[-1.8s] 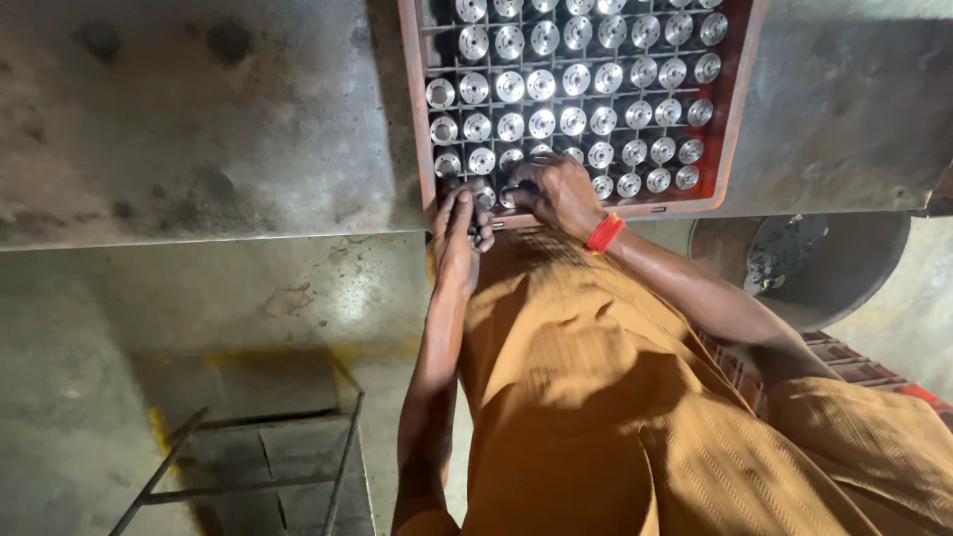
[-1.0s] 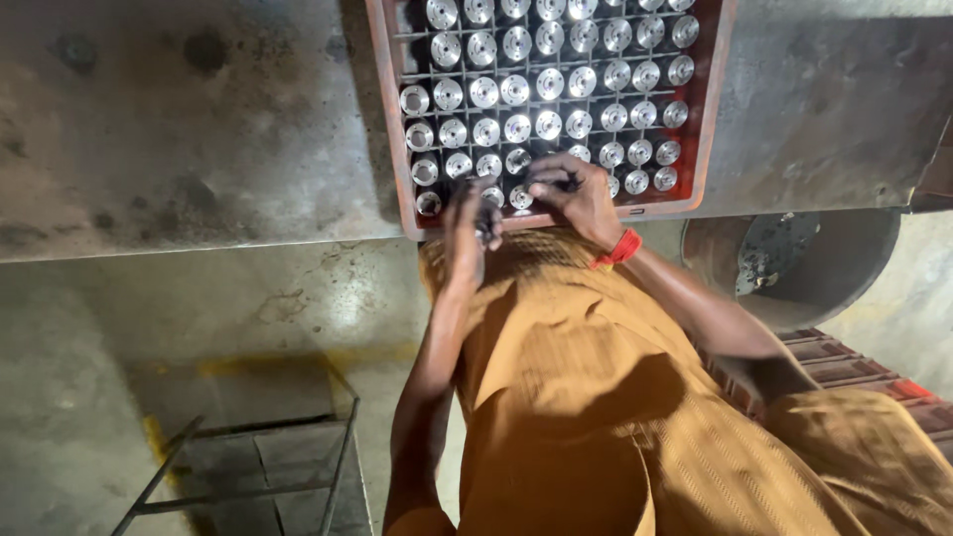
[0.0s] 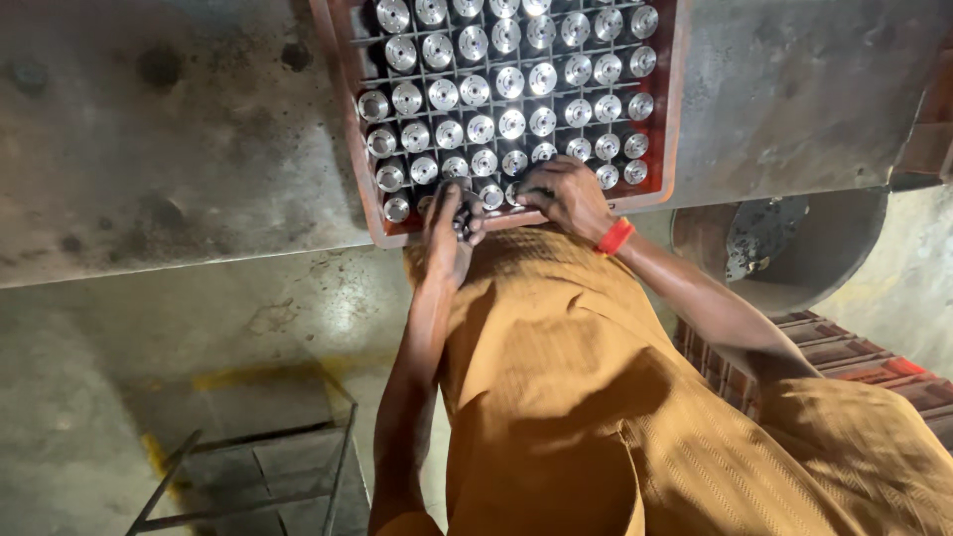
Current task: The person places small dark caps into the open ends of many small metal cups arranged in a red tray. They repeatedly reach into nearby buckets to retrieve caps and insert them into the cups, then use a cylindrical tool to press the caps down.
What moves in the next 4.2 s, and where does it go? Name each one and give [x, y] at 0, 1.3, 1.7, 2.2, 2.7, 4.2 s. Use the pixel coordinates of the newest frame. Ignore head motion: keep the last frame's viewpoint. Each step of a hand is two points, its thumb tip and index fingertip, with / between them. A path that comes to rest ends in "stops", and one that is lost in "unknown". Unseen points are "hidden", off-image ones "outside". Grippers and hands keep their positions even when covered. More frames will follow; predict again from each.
handful of small dark caps: [463, 220] [523, 212] [498, 218] [541, 206] [507, 199] [508, 210]
left hand: [454, 189]/[466, 185] [539, 190]/[544, 170] [492, 190]/[503, 184] [546, 174]/[554, 165] [503, 162]/[519, 166] [520, 189]/[521, 165]
right hand: [523, 200]/[528, 192] [545, 198]/[536, 188] [578, 191]/[578, 182] [575, 183]/[573, 167] [593, 181]/[596, 175] [524, 201]/[511, 187]

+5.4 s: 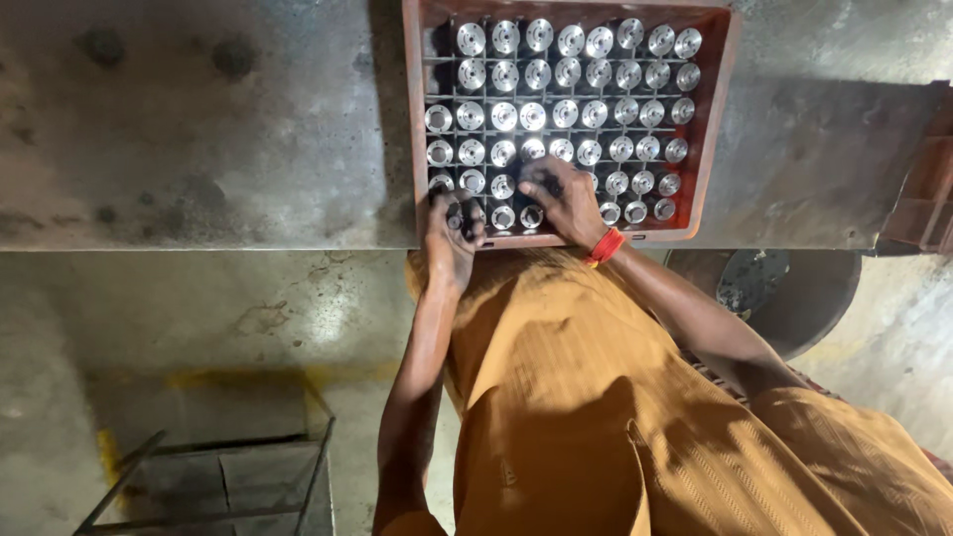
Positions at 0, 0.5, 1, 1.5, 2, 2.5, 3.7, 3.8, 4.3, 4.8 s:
handful of small dark caps: [462, 220] [471, 220] [479, 233] [516, 230] [495, 206] hidden hidden hidden hidden hidden
left hand: [436, 195]/[465, 195] [481, 196]/[487, 182] [462, 207]/[480, 205] [518, 208]/[525, 195] [464, 197]/[509, 182] [498, 204]/[526, 199] [607, 374]/[603, 338] [518, 337]/[516, 320] [482, 333]/[478, 321] [482, 291]/[482, 281]
right hand: [524, 186]/[527, 175] [504, 189]/[502, 176] [524, 188]/[534, 181] [534, 224]/[526, 211] [546, 187]/[555, 181] [575, 196]/[577, 186] outside outside outside outside

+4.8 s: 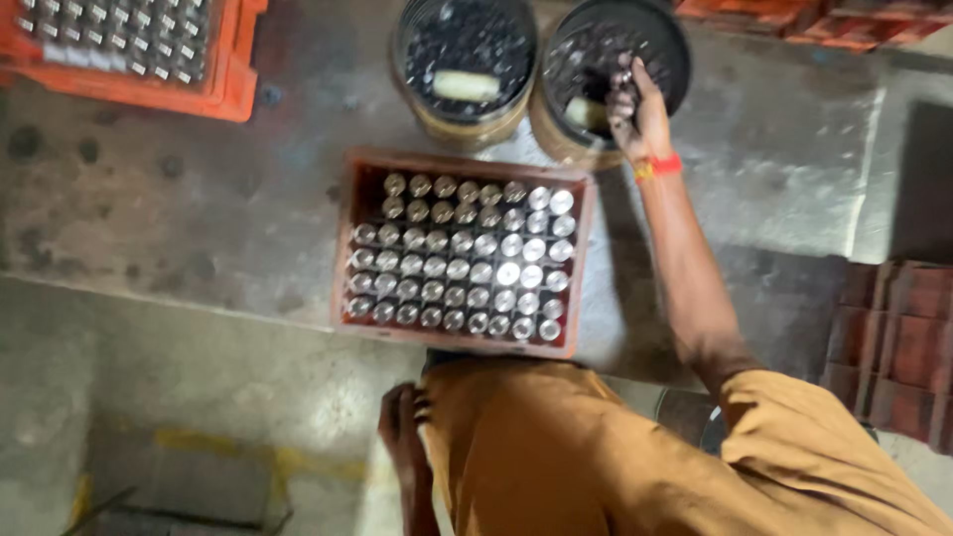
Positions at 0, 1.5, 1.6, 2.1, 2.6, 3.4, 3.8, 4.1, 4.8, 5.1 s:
handful of small dark caps: [625, 92] [434, 335] [438, 336] [452, 335] [457, 344] [460, 346] [463, 333] [421, 325] [399, 323] [400, 341]
left hand: [406, 392]/[412, 384] [429, 309]/[446, 317] [432, 312]/[450, 320] [450, 309]/[467, 315] [455, 316]/[468, 326] [467, 319]/[473, 319] [481, 324]/[483, 307] [429, 308]/[438, 304] [398, 306]/[405, 287] [388, 312]/[409, 310]
right hand: [635, 43]/[619, 44] [531, 337]/[529, 328] [526, 326]/[523, 318] [550, 315]/[556, 303] [535, 311]/[544, 307] [564, 312]/[589, 291] [525, 323]/[523, 313] [449, 319]/[451, 305] [421, 301]/[420, 290] [436, 281]/[439, 269]

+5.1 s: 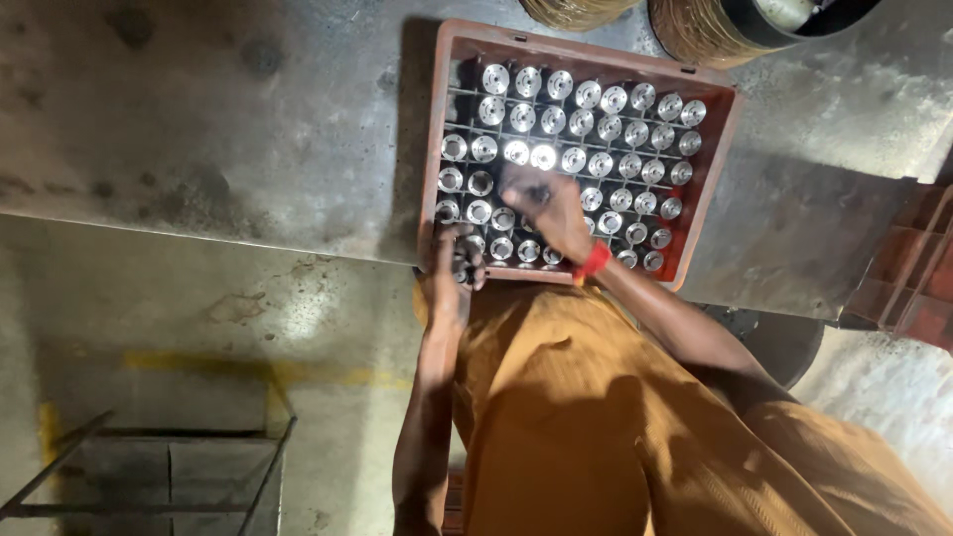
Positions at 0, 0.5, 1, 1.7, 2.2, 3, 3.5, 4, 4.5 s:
handful of small dark caps: [463, 264] [469, 243] [453, 235] [468, 236] [462, 236] [467, 251] [481, 253] [474, 233] [470, 210]
left hand: [449, 230]/[469, 227] [464, 214]/[470, 189] [436, 204]/[461, 210] [483, 212]/[487, 203] [449, 197]/[470, 206] [454, 219]/[464, 225] [477, 218]/[494, 219] [476, 212]/[485, 193] [430, 191]/[475, 160]
right hand: [506, 193]/[505, 178] [492, 167]/[490, 159] [497, 135]/[499, 127] [497, 203]/[491, 193] [497, 80]/[505, 72] [506, 182]/[510, 177] [522, 190]/[524, 179] [513, 165]/[514, 149] [527, 132]/[535, 124]

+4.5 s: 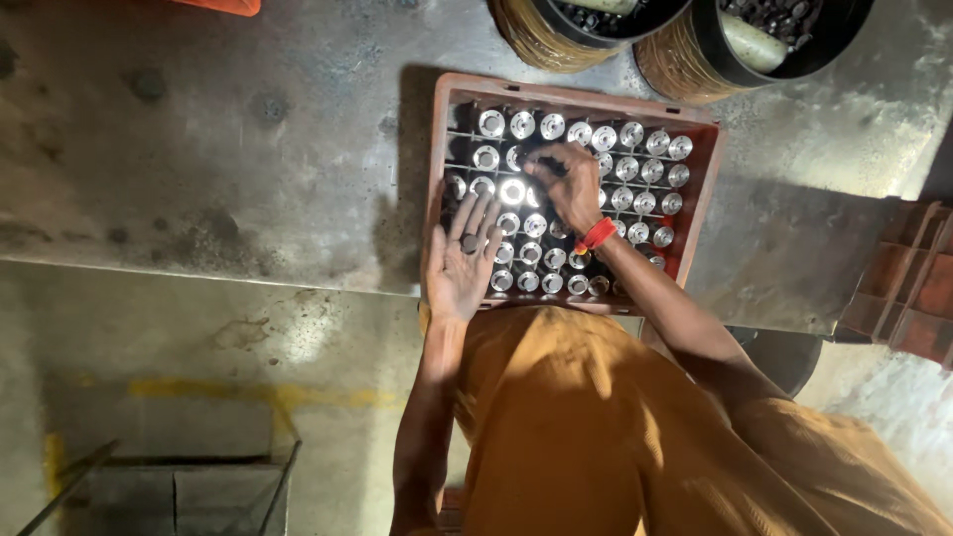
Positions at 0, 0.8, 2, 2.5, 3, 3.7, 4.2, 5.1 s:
left hand: [433, 227]/[474, 195] [427, 219]/[500, 190] [450, 254]/[500, 221] [407, 300]/[443, 247] [387, 317]/[426, 259] [404, 288]/[450, 238] [386, 264]/[435, 226] [394, 258]/[446, 219]
right hand: [523, 164]/[531, 156] [505, 244]/[507, 223] [523, 240]/[518, 233] [523, 176]/[529, 170] [534, 136]/[510, 98] outside outside outside

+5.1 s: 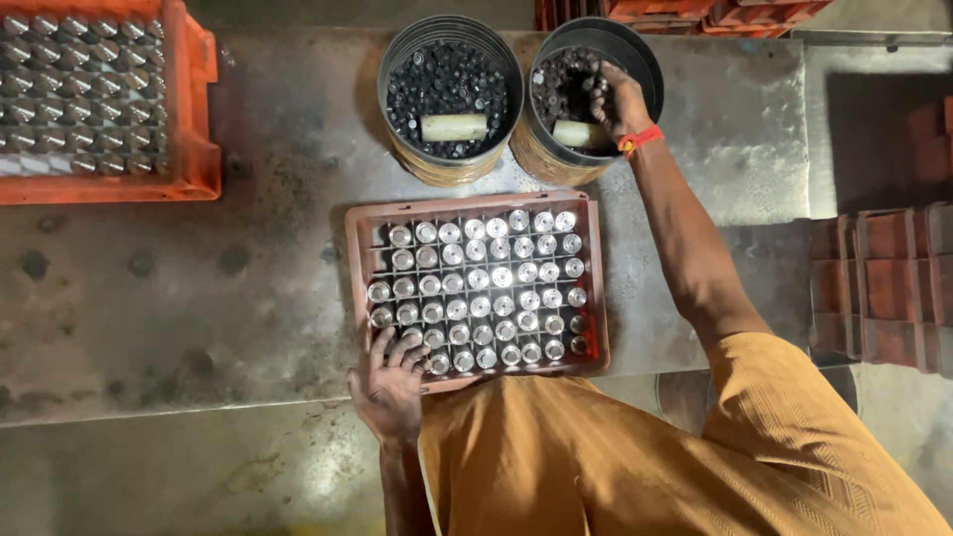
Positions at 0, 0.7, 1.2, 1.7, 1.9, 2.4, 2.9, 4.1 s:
handful of small dark caps: [600, 95] [521, 231] [469, 357] [431, 367] [448, 363] [438, 351] [460, 337] [467, 356]
left hand: [344, 365]/[391, 322] [424, 336]/[447, 321] [457, 334]/[474, 333] [416, 345]/[433, 344] [437, 344]/[450, 332] [418, 333]/[439, 338] [446, 311]/[461, 317] [461, 332]/[472, 333]
right hand: [594, 39]/[583, 44] [517, 200]/[508, 200] [461, 327]/[458, 321] [465, 303]/[469, 299] [467, 302]/[469, 292] [472, 260]/[473, 256] [463, 304]/[461, 291] [487, 336]/[485, 326]

